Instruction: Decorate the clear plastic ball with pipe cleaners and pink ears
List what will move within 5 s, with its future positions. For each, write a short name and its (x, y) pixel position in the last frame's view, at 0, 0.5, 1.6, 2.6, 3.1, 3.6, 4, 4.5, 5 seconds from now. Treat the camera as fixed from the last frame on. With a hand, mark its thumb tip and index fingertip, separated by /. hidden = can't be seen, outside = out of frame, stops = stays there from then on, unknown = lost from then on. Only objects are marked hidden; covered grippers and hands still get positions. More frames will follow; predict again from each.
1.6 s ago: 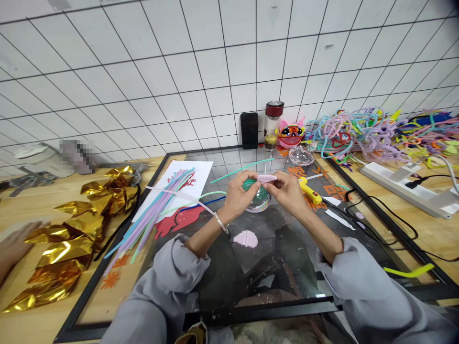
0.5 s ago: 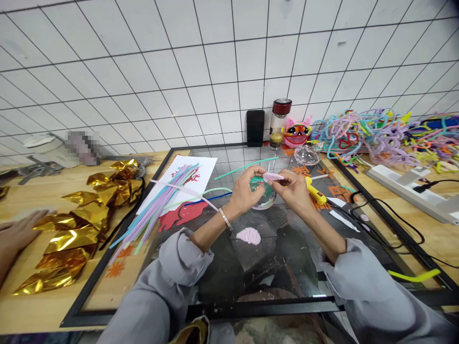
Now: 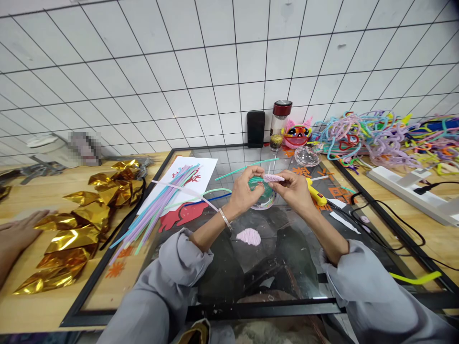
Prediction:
pink pipe cleaner ear: (273, 178) (275, 177) (271, 177) (272, 175) (269, 173) (267, 172) (262, 171) stops
left hand: (260, 187)/(263, 174) (266, 179)/(267, 178) (265, 179)/(264, 178) (266, 178)/(264, 174) (266, 177)/(263, 180) (264, 178)/(260, 179) (263, 178)/(256, 179) stops

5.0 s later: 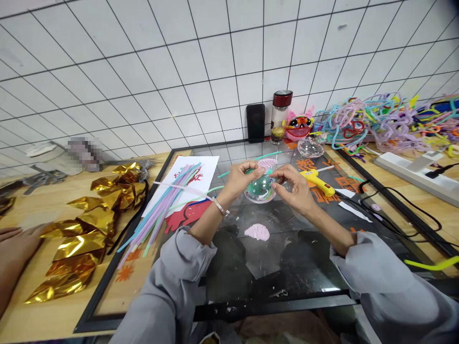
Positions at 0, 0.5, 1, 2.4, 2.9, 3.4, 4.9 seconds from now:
pink pipe cleaner ear: (267, 163) (267, 162) (271, 166) (272, 168) stops
left hand: (268, 170)/(261, 174) (267, 169)/(261, 173) (268, 170)/(262, 174) (265, 179)/(263, 173) (266, 172)/(266, 170) (267, 172)/(264, 171) (271, 175)/(271, 169)
right hand: (271, 184)/(269, 180) (273, 178)/(270, 177) (265, 172)/(271, 177) (268, 175)/(274, 179) (266, 175)/(273, 179) (267, 172)/(273, 177) (269, 172)/(274, 177)

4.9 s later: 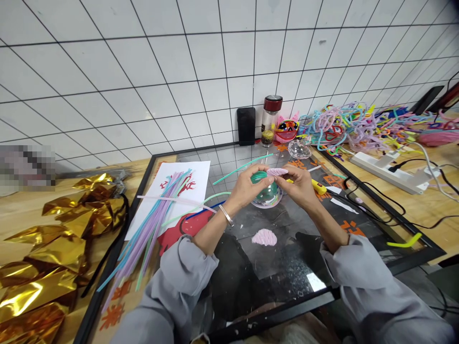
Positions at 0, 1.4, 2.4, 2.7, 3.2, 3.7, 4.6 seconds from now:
right hand: (272, 177)/(275, 181) (280, 177)/(275, 164) (279, 179)/(273, 166) (280, 179)/(273, 165) (280, 180)/(273, 167) (277, 177)/(276, 176) (271, 177)/(273, 180)

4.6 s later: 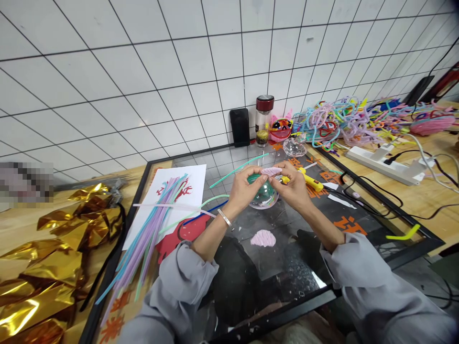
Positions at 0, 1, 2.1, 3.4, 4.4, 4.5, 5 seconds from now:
right hand: (266, 177)/(268, 180) (268, 178)/(269, 180) (268, 178)/(267, 178) (268, 178)/(268, 180) (279, 174)/(276, 159) (278, 177)/(279, 153) (268, 184)/(262, 168)

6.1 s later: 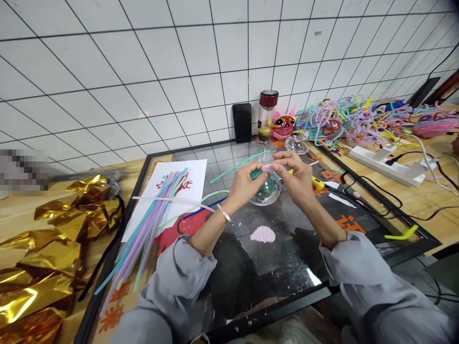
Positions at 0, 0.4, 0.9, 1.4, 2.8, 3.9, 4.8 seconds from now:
right hand: (270, 164)/(269, 167) (271, 164)/(270, 167) (277, 169)/(274, 164) (262, 183)/(263, 171) stops

